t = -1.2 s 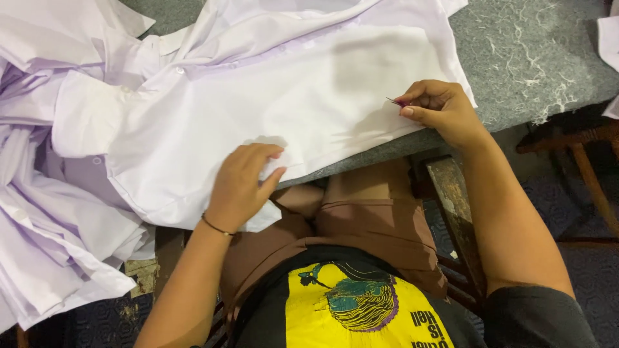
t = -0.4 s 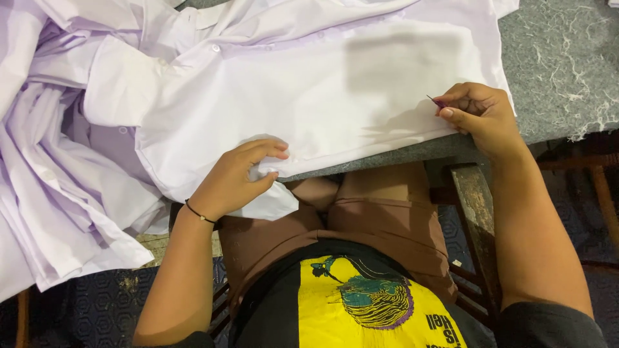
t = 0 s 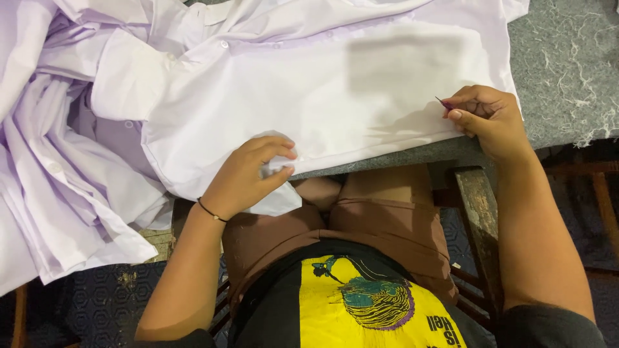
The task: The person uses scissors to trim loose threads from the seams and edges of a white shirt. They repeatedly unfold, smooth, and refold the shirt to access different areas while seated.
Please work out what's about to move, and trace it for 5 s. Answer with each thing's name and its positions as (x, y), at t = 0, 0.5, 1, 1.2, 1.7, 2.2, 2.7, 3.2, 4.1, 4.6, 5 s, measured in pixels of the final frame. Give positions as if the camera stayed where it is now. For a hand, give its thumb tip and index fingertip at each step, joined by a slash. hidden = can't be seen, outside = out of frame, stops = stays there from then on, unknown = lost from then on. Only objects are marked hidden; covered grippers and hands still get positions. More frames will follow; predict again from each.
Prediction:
black and purple thread snips: (450, 107) (450, 107) (456, 106) (474, 107) (554, 80) (567, 76) (586, 71) (586, 72) (556, 74) (560, 72) (552, 39)
white button-up shirt: (311, 89) (311, 89) (313, 88) (316, 86) (317, 79) (327, 77) (331, 67) (327, 65) (350, 42) (355, 40) (344, 46)
left hand: (292, 168)/(295, 159) (328, 154)/(327, 156) (330, 152)/(330, 154) (317, 142)/(320, 149) (375, 146)/(379, 148) (473, 135)/(475, 125) (509, 117)/(508, 115) (512, 122)/(519, 106) (530, 93)/(520, 100) (519, 78)/(533, 70) (459, 3)/outside
right hand: (450, 112)/(447, 103) (451, 112)/(447, 104) (455, 109)/(452, 102) (473, 103)/(470, 97) (564, 65)/(563, 79) (587, 59)/(561, 61) (612, 54)/(580, 55) (618, 56)/(582, 50) (573, 63)/(557, 60) (578, 60)/(558, 56) (522, 36)/(531, 38)

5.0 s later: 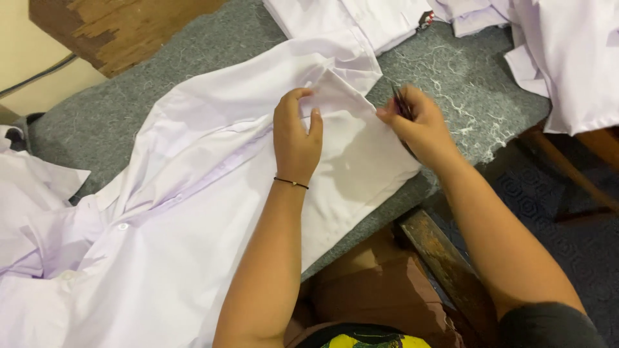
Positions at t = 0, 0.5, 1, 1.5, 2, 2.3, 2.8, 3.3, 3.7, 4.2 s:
black and purple thread snips: (403, 110) (354, 68) (360, 73) (360, 77) (365, 85) (364, 80) (353, 93) (360, 91) (356, 92) (354, 91)
white button-up shirt: (230, 189) (223, 187) (222, 184) (214, 191) (210, 199) (209, 201) (214, 193) stops
left hand: (313, 110)/(310, 93) (323, 110)/(312, 86) (313, 99)/(314, 98) (308, 99)/(311, 99) (320, 107)/(321, 99) (317, 112)/(325, 107) (312, 112)/(317, 114) (318, 105)/(317, 99) (326, 103)/(323, 104) (301, 129)/(299, 106)
right hand: (379, 116)/(387, 113) (328, 85)/(350, 79) (332, 89)/(355, 88) (337, 92)/(353, 87) (346, 98)/(346, 91) (343, 89)/(355, 93) (331, 122)/(330, 98) (338, 110)/(340, 101) (330, 113)/(334, 99) (332, 114)/(336, 98)

